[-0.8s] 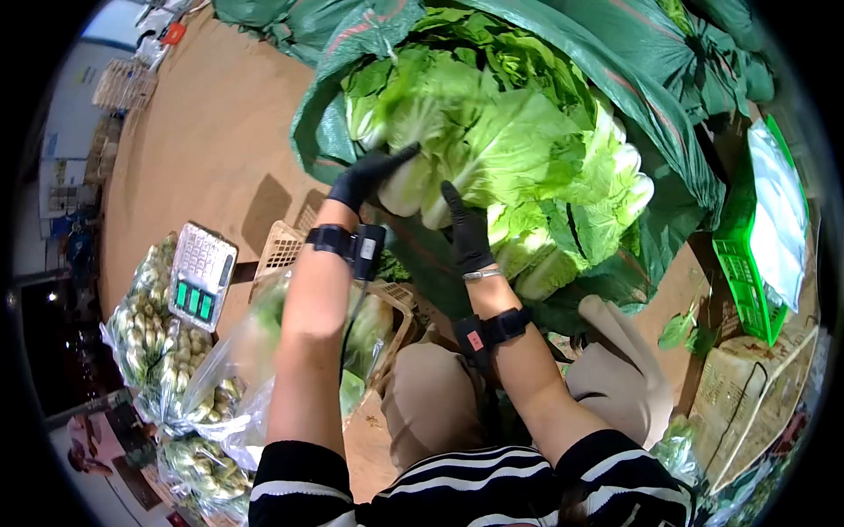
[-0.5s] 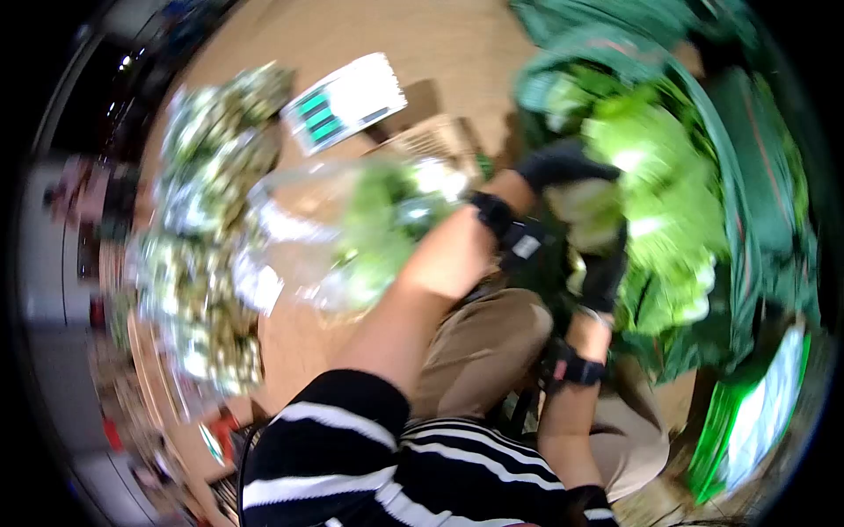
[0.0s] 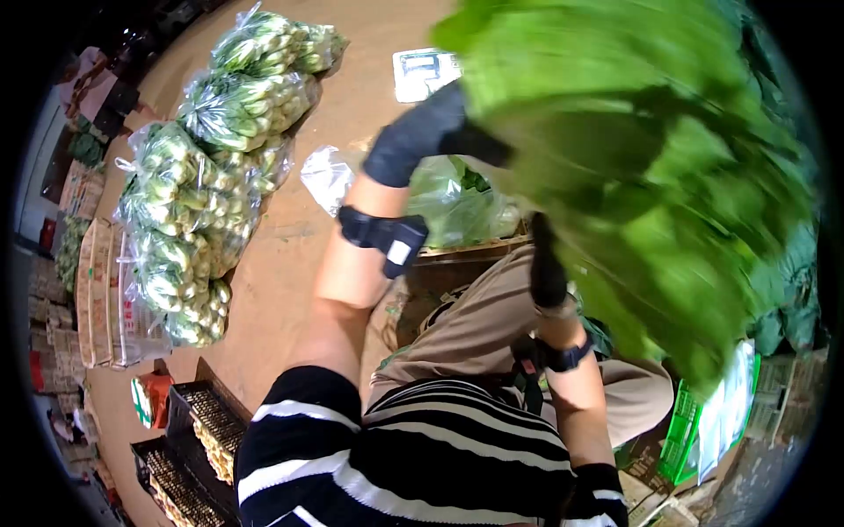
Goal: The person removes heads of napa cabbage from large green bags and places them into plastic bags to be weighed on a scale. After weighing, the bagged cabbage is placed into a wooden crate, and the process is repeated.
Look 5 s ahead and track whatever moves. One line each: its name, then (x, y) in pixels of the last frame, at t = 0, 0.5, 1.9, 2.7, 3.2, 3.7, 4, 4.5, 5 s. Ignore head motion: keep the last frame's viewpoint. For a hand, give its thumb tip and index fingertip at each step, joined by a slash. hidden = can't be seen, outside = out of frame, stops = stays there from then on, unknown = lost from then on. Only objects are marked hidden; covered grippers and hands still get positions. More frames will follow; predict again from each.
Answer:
bunch of napa cabbage: (620, 171) (455, 163) (407, 157) (424, 191) (427, 187) (423, 188) (419, 188) (424, 190) (425, 183)
clear plastic bag: (442, 204) (442, 204) (442, 204) (442, 204) (463, 181) (454, 168) (438, 137) (450, 162) (452, 147)
left hand: (516, 151)/(535, 89) (406, 188)/(411, 177) (377, 157)/(382, 142) (395, 198)/(398, 152) (406, 213)/(403, 164) (406, 220)/(404, 180) (405, 217)/(402, 180) (430, 150)/(423, 150) (439, 203)/(441, 174)
right hand: (559, 230)/(556, 210) (433, 224)/(444, 210) (375, 203)/(380, 199) (372, 256)/(375, 248) (483, 159)/(487, 159) (480, 89)/(474, 79) (484, 96)/(473, 77) (483, 126)/(476, 136) (478, 73)/(467, 78)

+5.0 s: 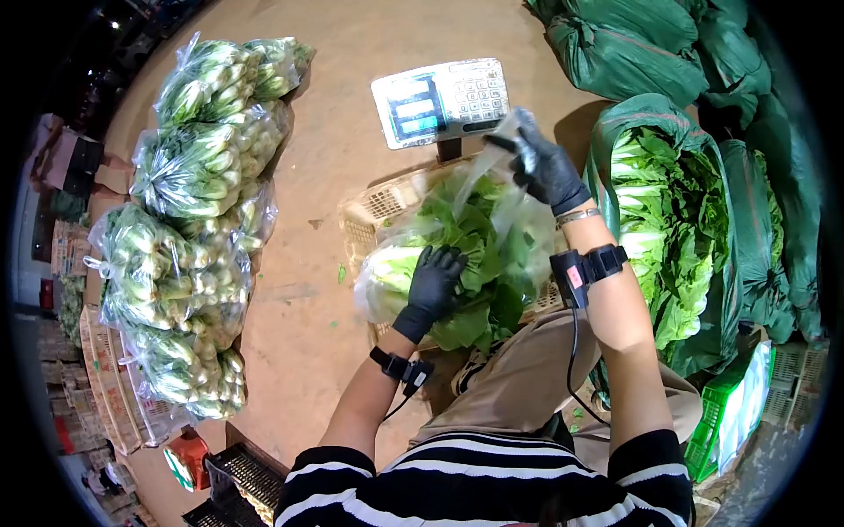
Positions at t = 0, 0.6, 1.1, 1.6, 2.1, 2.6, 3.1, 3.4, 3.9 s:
bunch of napa cabbage: (446, 261) (448, 270) (446, 279) (448, 279) (430, 277) (432, 271) (430, 265) (431, 253) (425, 250)
clear plastic bag: (488, 244) (499, 238) (486, 266) (486, 268) (467, 242) (453, 227) (448, 234) (446, 233) (413, 261)
left hand: (466, 284)/(465, 248) (478, 238)/(468, 216) (470, 270)/(468, 242) (480, 277)/(477, 248) (381, 240)/(361, 219) (298, 197)/(298, 200) (390, 280)/(358, 267) (381, 245)/(368, 238) (290, 335)/(280, 288)
right hand: (514, 124)/(496, 128) (577, 273)/(575, 266) (496, 206)/(481, 189) (496, 186)/(478, 168) (439, 313)/(426, 254) (447, 301)/(430, 248) (440, 268)/(420, 218) (447, 255)/(425, 212) (431, 267)/(406, 232)

